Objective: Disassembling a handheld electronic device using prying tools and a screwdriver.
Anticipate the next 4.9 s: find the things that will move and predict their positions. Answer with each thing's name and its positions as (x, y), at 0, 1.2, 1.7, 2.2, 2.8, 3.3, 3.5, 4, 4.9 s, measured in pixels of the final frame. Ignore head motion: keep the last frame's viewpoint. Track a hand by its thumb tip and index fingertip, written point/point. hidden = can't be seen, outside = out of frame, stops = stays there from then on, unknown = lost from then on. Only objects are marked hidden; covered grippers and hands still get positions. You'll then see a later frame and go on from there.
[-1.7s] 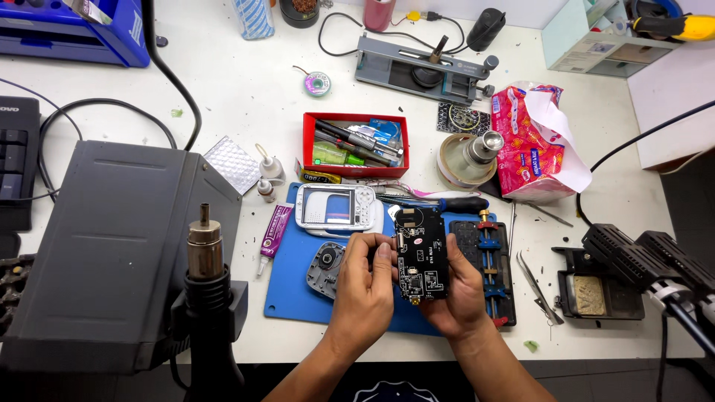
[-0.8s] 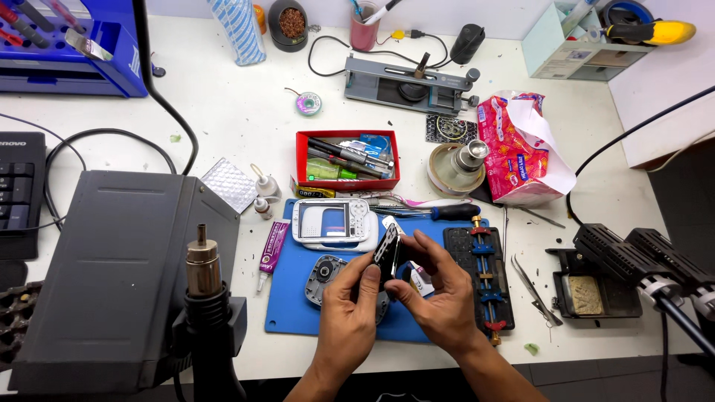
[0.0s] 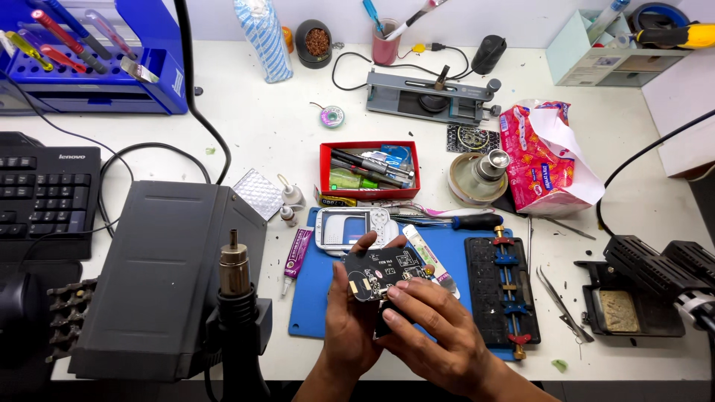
black circuit board: (385, 272) (328, 292) (336, 305) (334, 288) (320, 298) (344, 287) (350, 286) (374, 286) (382, 265)
small LCD screen: (383, 320) (394, 233) (364, 231) (371, 225) stops
gray plastic back housing: (358, 291) (358, 291) (358, 291) (358, 291) (385, 282) (437, 250) (443, 244) (439, 243) (437, 241)
left hand: (336, 263)/(373, 237) (283, 305)/(315, 247) (285, 310)/(347, 263) (285, 291)/(339, 250) (272, 314)/(320, 258) (292, 289)/(346, 249) (300, 282)/(354, 246) (347, 286)/(369, 254) (389, 294)/(387, 264)
right hand: (380, 341)/(385, 315) (377, 254)/(381, 204) (358, 251)/(346, 207) (388, 305)/(391, 255) (387, 319)/(389, 260) (429, 284)/(459, 234) (435, 274)/(463, 229) (427, 284)/(448, 237) (420, 288)/(409, 280)

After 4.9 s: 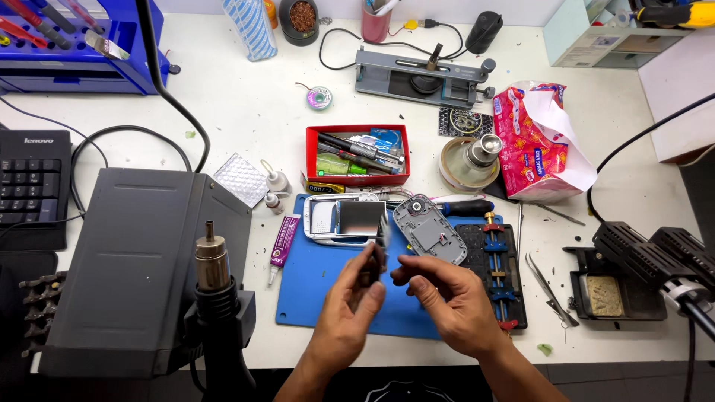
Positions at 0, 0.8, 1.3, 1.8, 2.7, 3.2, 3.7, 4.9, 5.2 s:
black circuit board: (375, 257) (363, 260) (362, 259) (361, 260) (351, 256) (357, 257) (363, 266) (371, 272) (381, 273)
left hand: (382, 287)/(380, 255) (337, 268)/(382, 262) (335, 267)/(380, 263) (336, 269)/(380, 262) (330, 270)/(375, 262) (352, 278)/(373, 257) (342, 283)/(347, 248) (340, 279)/(334, 246) (349, 276)/(350, 251)
right hand: (414, 280)/(402, 272) (387, 296)/(386, 258) (384, 298)/(384, 258) (382, 300)/(383, 257) (380, 313)/(389, 261) (377, 306)/(386, 254) (384, 300)/(395, 252) (386, 309)/(403, 257) (392, 305)/(410, 258)

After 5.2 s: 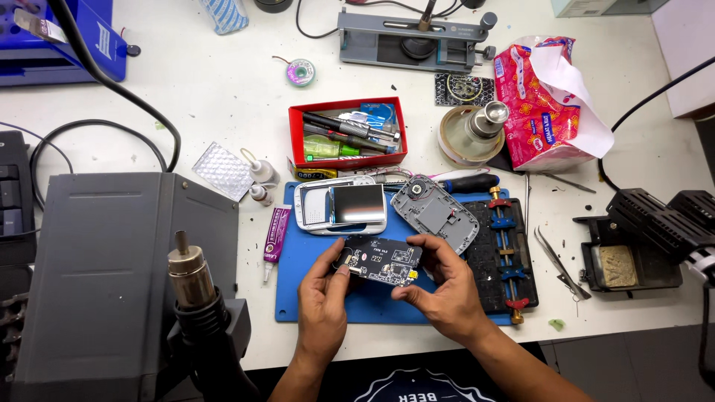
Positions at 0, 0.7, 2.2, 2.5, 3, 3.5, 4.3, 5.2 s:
black circuit board: (379, 260) (368, 257) (371, 247) (372, 249) (373, 249) (366, 261) (369, 266) (426, 253)
left hand: (345, 267)/(344, 239) (338, 269)/(328, 234) (339, 277)/(326, 238) (340, 275)/(327, 236) (342, 276)/(329, 237) (343, 281)/(318, 245) (368, 291)/(333, 247) (430, 279)/(394, 233)
right hand: (393, 294)/(409, 242) (388, 289)/(400, 238) (400, 272)/(413, 217) (401, 273)/(414, 218) (401, 274)/(415, 220) (395, 283)/(405, 229) (412, 280)/(418, 231) (471, 272)/(509, 223)

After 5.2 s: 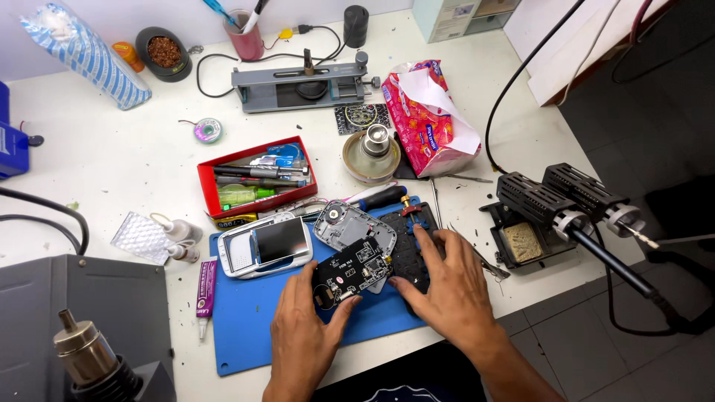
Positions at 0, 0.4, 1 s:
black circuit board: (349, 272) (389, 262) (353, 253)
black PCB holder with red and blue clamps: (419, 252) (422, 248) (436, 252)
left hand: (356, 297)/(317, 261) (394, 285)/(358, 247) (365, 286)/(326, 251)
right hand: (396, 280)/(418, 227) (386, 293)/(424, 225) (431, 288)/(447, 217)

